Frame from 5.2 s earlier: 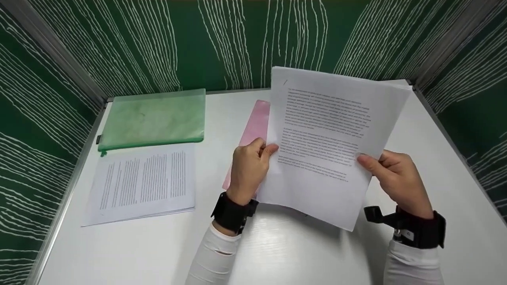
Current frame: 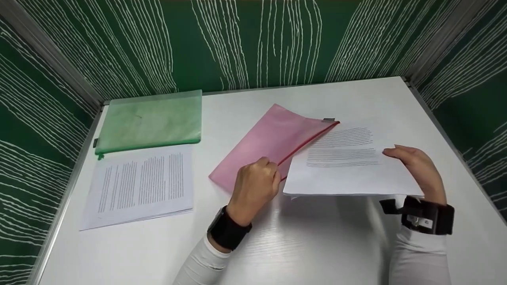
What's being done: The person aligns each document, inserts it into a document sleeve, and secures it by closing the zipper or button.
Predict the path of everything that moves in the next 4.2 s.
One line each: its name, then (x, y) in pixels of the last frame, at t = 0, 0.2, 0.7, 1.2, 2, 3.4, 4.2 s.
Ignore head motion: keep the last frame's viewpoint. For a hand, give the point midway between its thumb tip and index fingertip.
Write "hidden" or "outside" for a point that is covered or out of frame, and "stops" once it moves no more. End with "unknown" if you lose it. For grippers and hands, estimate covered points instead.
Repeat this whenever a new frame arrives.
stack of printed white pages: (349, 158) (343, 157) (341, 160) (339, 158) (337, 156) (311, 156) (293, 158)
pink document sleeve with red zipper: (271, 149) (270, 149) (272, 149) (274, 149) (278, 150) (260, 155) (274, 154)
left hand: (283, 172) (285, 174) (291, 177) (296, 189) (288, 195) (289, 179) (298, 182)
right hand: (391, 149) (384, 148) (380, 149) (382, 147) (385, 145) (350, 146) (338, 150)

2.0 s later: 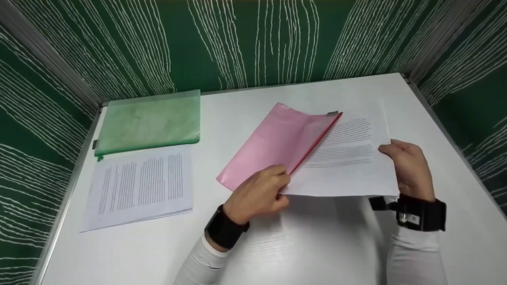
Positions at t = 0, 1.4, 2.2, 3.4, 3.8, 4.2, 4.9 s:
stack of printed white pages: (336, 154) (310, 155) (292, 157) (286, 157) stops
pink document sleeve with red zipper: (276, 149) (258, 154) (273, 153) (282, 156) stops
left hand: (287, 193) (287, 178) (297, 180) (302, 182) (304, 182) (303, 180) (295, 168)
right hand: (384, 142) (349, 143) (337, 148) (329, 157) (333, 161) (332, 161) (324, 162)

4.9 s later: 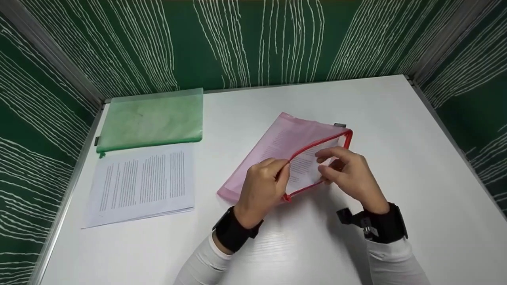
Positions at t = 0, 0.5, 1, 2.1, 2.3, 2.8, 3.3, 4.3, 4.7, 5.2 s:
left hand: (298, 169) (299, 165) (303, 181) (297, 167) (298, 168) (302, 173) (301, 171) (292, 166) (292, 167) (287, 164)
right hand: (327, 163) (303, 193) (302, 177) (298, 175) (301, 174) (305, 176) (310, 174) (314, 168) (316, 168) (320, 167)

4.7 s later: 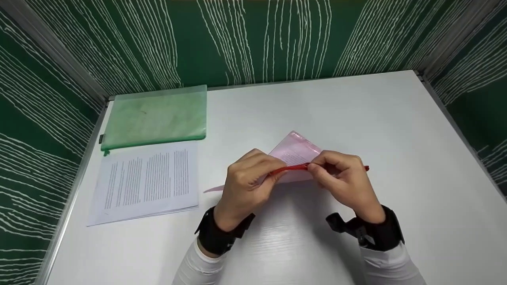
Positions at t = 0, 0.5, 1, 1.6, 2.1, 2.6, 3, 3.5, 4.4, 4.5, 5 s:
pink document sleeve with red zipper: (291, 164) (292, 164) (292, 164) (288, 163) (286, 162) (285, 161) (282, 161) (281, 160) (278, 158) stops
left hand: (298, 168) (292, 165) (288, 160) (285, 158) (280, 156) (274, 154) (267, 151) (268, 151) (265, 149) stops
right hand: (322, 169) (326, 167) (331, 164) (333, 159) (335, 157) (337, 156) (338, 155) (341, 152) (342, 150) stops

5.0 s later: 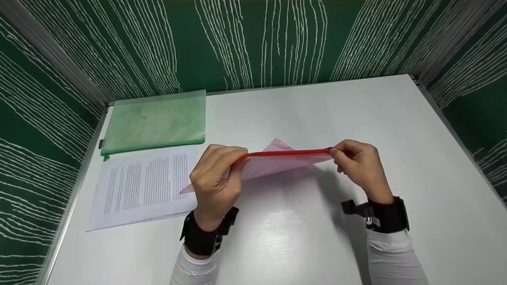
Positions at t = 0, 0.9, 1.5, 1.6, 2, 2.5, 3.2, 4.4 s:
right hand: (342, 152) (350, 151) (353, 150) (353, 150) (356, 150) (358, 150) (358, 150) (326, 157)

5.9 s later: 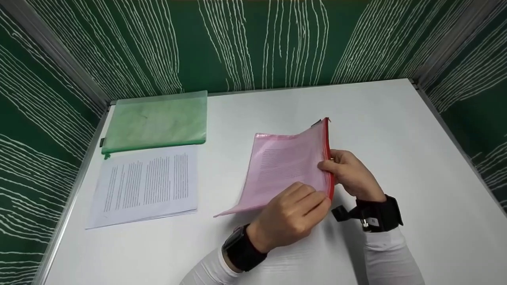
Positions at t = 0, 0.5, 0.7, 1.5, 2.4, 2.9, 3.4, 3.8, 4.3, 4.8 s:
stack of printed white pages: (285, 169) (295, 163) (302, 159) (318, 140) (310, 118) (316, 118) (321, 123) (320, 127) stops
pink document sleeve with red zipper: (286, 169) (296, 164) (303, 159) (320, 140) (312, 120) (317, 119) (322, 124) (321, 129) stops
left hand: (335, 200) (342, 216) (323, 196) (271, 170) (276, 154) (290, 147) (295, 147) stops
right hand: (325, 163) (336, 154) (344, 148) (370, 131) (366, 151) (378, 146) (383, 146) stops

